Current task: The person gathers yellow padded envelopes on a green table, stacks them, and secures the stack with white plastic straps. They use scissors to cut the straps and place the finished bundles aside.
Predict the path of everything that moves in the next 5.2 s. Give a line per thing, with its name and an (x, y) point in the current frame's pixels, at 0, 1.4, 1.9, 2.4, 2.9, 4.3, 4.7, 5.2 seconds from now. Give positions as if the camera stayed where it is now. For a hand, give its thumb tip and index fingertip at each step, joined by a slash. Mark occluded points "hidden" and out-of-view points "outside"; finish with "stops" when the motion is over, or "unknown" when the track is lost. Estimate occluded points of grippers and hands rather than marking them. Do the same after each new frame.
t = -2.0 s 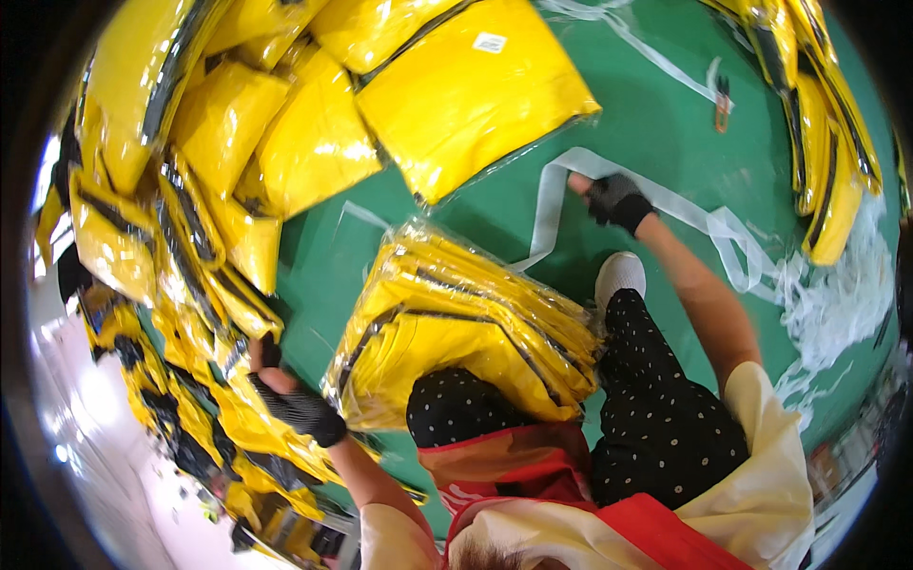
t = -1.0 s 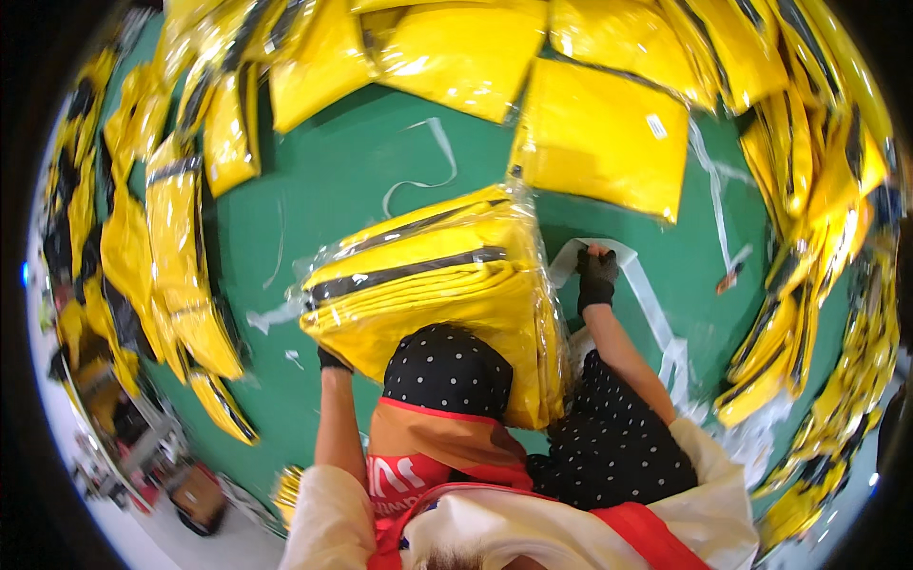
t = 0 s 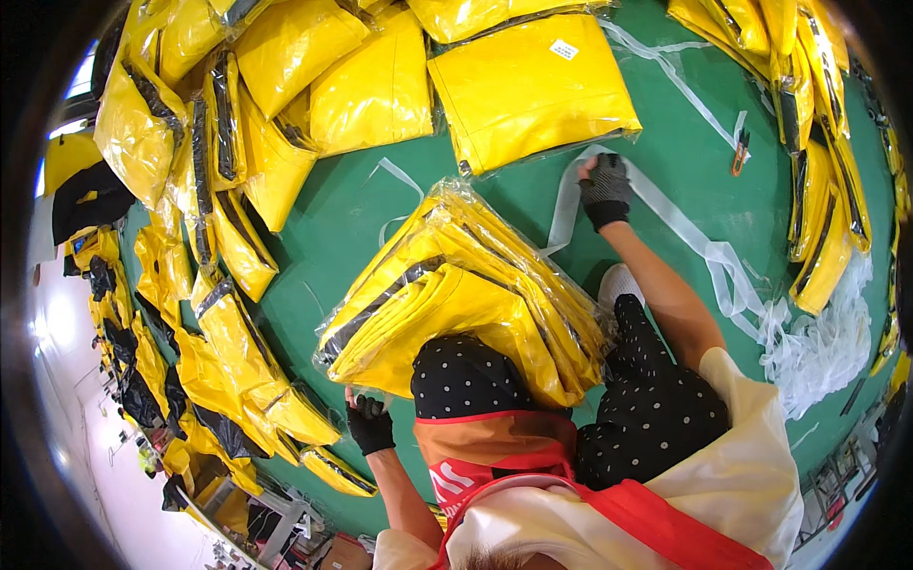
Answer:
stack of yellow plastic-wrapped envelopes: (464, 299) (464, 299) (464, 299) (464, 299) (464, 299) (464, 299) (464, 299) (485, 318)
long white plastic strap: (596, 152) (558, 346) (431, 483) (485, 361) (470, 360) (403, 387) (442, 357) (510, 321)
left hand: (348, 399)/(348, 384) (476, 315)/(479, 286) (432, 565)/(424, 542) (463, 504)/(465, 502) (455, 491)/(441, 486) (451, 450)/(457, 443) (484, 457)/(496, 460) (580, 403)/(579, 390)
right hand: (584, 171)/(597, 161) (486, 424)/(459, 356) (454, 424)/(453, 391) (534, 88)/(534, 60) (780, 388)/(776, 367) (292, 260)/(314, 268) (320, 241)/(341, 231) (355, 231)/(379, 219)

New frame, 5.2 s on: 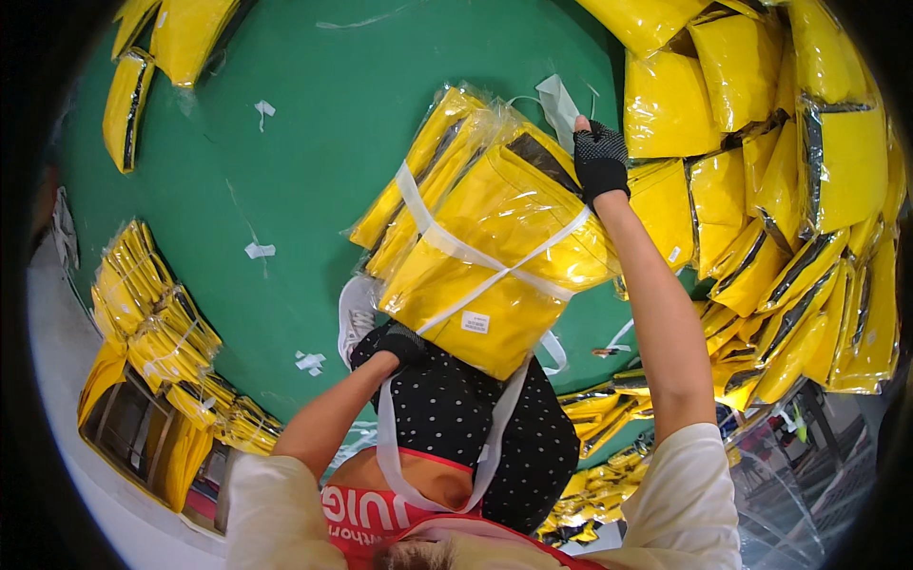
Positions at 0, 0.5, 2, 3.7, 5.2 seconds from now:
stack of yellow plastic-wrapped envelopes: (485, 235) (481, 215) (474, 213) (459, 199) (459, 199)
long white plastic strap: (506, 271) (487, 266) (493, 220) (477, 210) (500, 160)
left hand: (420, 335)/(425, 325) (403, 303)/(402, 294) (351, 216)/(352, 197) (345, 290)/(342, 277) (220, 265)/(233, 273)
right hand: (583, 117)/(581, 129) (550, 103)/(552, 116) (616, 190)/(597, 181) (556, 292)/(562, 284) (623, 293)/(616, 338)

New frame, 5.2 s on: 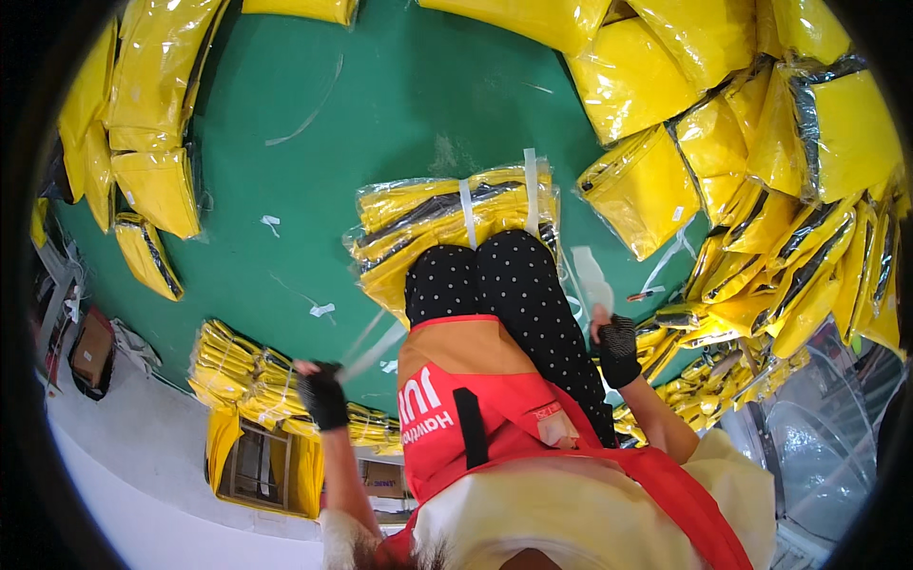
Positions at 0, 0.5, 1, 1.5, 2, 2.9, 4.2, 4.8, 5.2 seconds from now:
long white plastic strap: (468, 214) (466, 214) (447, 223) (459, 207) (458, 200) (453, 189) (397, 291) (384, 244) (348, 268)
left hand: (303, 362)/(313, 362) (380, 332)/(381, 325) (423, 218)/(434, 218) (444, 196)/(434, 196) (447, 184)/(432, 188) (439, 204)/(433, 205) (390, 284)/(410, 293) (387, 270)/(360, 253) (341, 263)/(344, 252)
right hand: (599, 304)/(598, 341) (504, 334)/(505, 334) (421, 192)/(415, 196) (460, 191)/(474, 192) (456, 197)/(470, 192) (465, 188)/(474, 189) (444, 277)/(439, 272) (410, 251)/(421, 243) (366, 278)/(382, 277)

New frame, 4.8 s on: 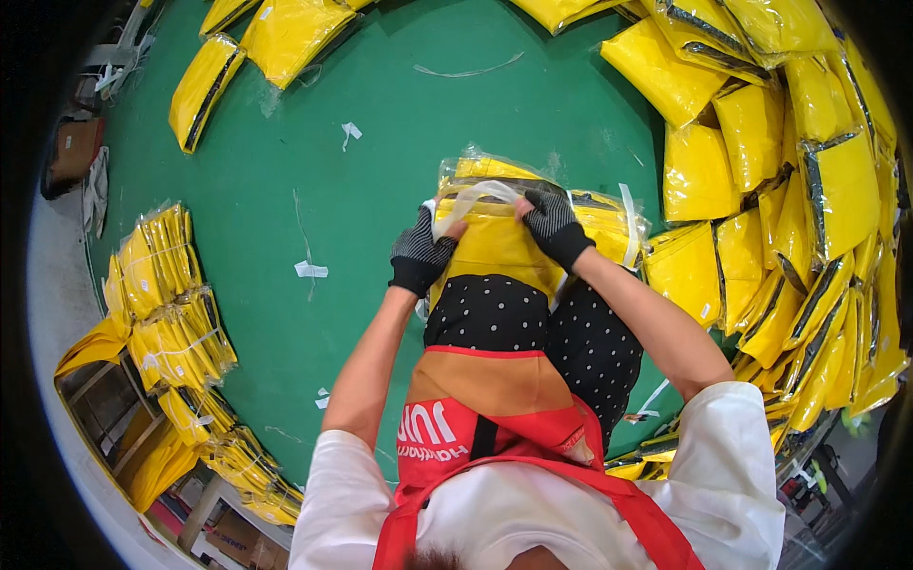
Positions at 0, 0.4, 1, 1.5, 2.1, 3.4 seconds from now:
long white plastic strap: (482, 192) (412, 208) (430, 248) (432, 293) (445, 266) (409, 249)
left hand: (461, 225)/(435, 201) (405, 202)/(410, 199) (455, 352)/(465, 292) (407, 234)/(425, 266) (426, 246)/(428, 260) (399, 248)/(419, 254)
right hand: (518, 200)/(519, 211) (437, 217)/(447, 234) (431, 237)/(432, 245) (431, 273)/(434, 272) (496, 259)/(496, 254) (432, 257)/(439, 256)

